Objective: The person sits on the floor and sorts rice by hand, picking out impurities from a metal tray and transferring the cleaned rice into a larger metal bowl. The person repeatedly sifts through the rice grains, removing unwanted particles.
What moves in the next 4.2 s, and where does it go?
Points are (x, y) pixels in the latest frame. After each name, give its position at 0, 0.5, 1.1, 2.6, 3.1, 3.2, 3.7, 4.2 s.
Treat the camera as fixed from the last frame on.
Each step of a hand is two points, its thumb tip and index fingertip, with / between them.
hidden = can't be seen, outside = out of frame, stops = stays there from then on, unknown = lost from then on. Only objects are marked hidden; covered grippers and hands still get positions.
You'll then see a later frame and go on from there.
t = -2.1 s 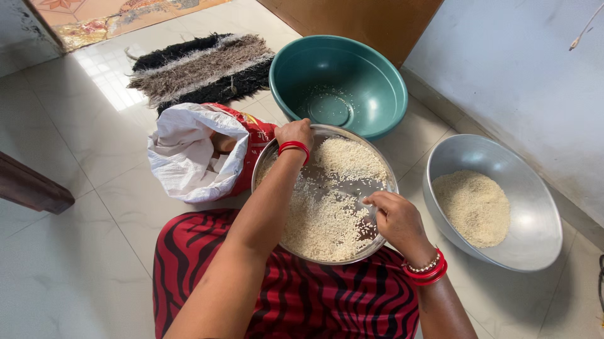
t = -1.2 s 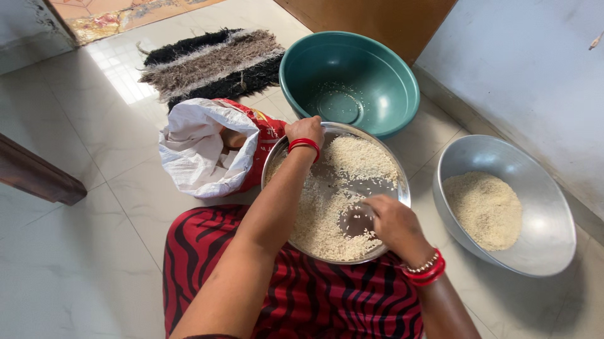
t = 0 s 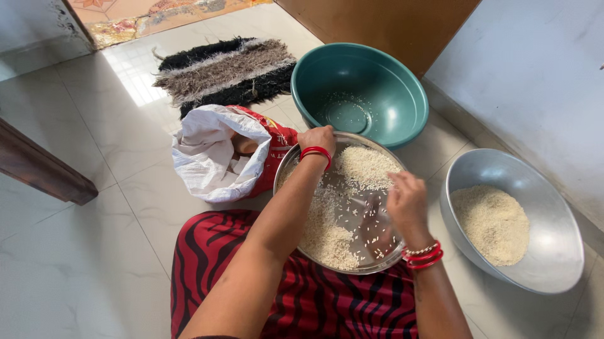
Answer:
left hand: (332, 137)/(329, 137) (326, 141)/(325, 141) (342, 138)/(339, 134) (348, 140)/(355, 126) (328, 133)/(340, 122) stops
right hand: (391, 188)/(387, 173) (399, 186)/(396, 188) (418, 215)/(418, 208) (400, 212)/(381, 199) (392, 225)/(380, 221) (387, 224)/(377, 222) (389, 222)/(376, 220) (381, 226)/(368, 224)

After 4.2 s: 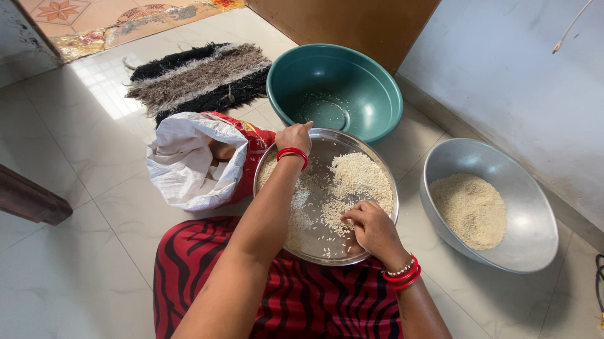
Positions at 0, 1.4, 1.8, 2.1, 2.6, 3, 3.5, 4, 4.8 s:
right hand: (357, 220)/(344, 219) (359, 213)/(354, 214) (351, 208)/(354, 208) (354, 210)/(358, 211) (355, 189)/(348, 189) (346, 209)/(341, 209) (343, 209)/(342, 208) (345, 207)/(346, 207) (368, 150)/(368, 148)

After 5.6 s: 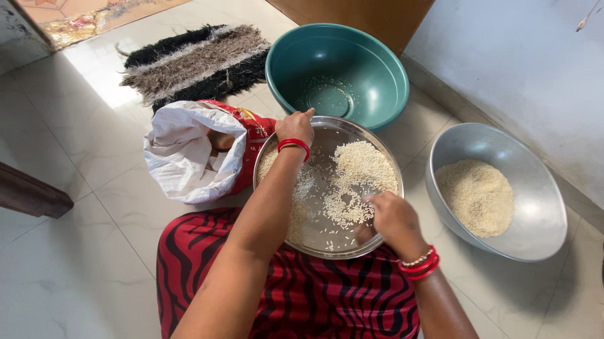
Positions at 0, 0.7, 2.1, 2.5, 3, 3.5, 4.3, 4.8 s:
right hand: (380, 206)/(368, 202) (354, 213)/(335, 203) (356, 216)/(345, 212) (357, 224)/(345, 224) (350, 221)/(345, 221) (350, 218)/(344, 221) (344, 211)/(351, 212) (338, 210)/(328, 212)

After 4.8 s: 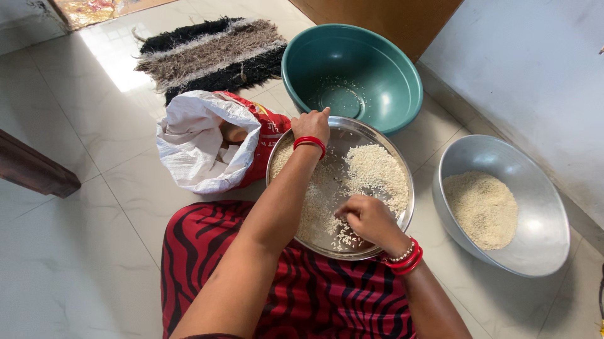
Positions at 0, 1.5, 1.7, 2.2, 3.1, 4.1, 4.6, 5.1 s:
round steel tray of rice: (340, 188) (340, 191) (341, 191) (334, 196) (348, 195) (357, 195) stops
left hand: (320, 122)/(327, 111) (319, 120)/(329, 109) (318, 122)/(328, 109) (310, 131)/(324, 114) (361, 185)/(364, 189) (363, 184)/(369, 186) (351, 188)/(358, 182) (368, 222)/(372, 205)
right hand: (351, 212)/(340, 213) (387, 142)/(388, 145) (421, 142)/(424, 137) (400, 186)/(405, 165) (415, 187)/(413, 165) (423, 188)/(419, 170) stops

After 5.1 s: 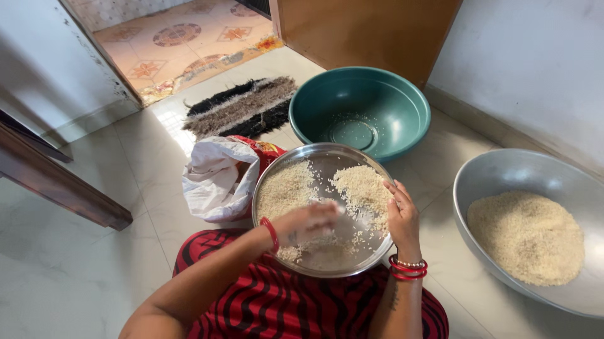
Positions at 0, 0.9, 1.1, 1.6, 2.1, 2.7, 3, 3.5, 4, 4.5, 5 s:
left hand: (329, 232)/(342, 218) (336, 226)/(340, 224) (340, 251)/(345, 250) (342, 229)/(344, 229) (347, 229)/(348, 231) (347, 231)/(350, 224) (342, 138)/(346, 137) (356, 256)/(362, 222) (331, 261)/(333, 265) (353, 202)/(363, 198) (336, 193)/(346, 191)

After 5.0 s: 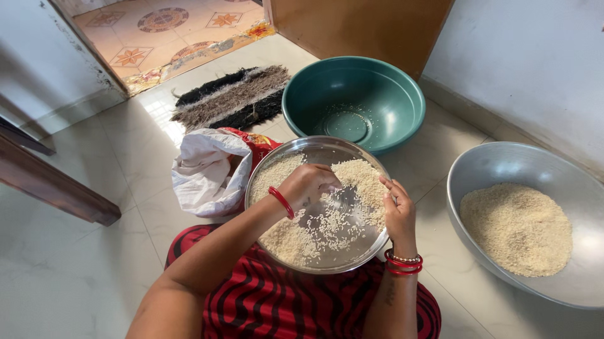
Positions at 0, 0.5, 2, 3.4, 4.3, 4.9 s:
left hand: (332, 189)/(342, 186) (338, 195)/(342, 196) (328, 156)/(330, 161) (319, 232)/(319, 233) stops

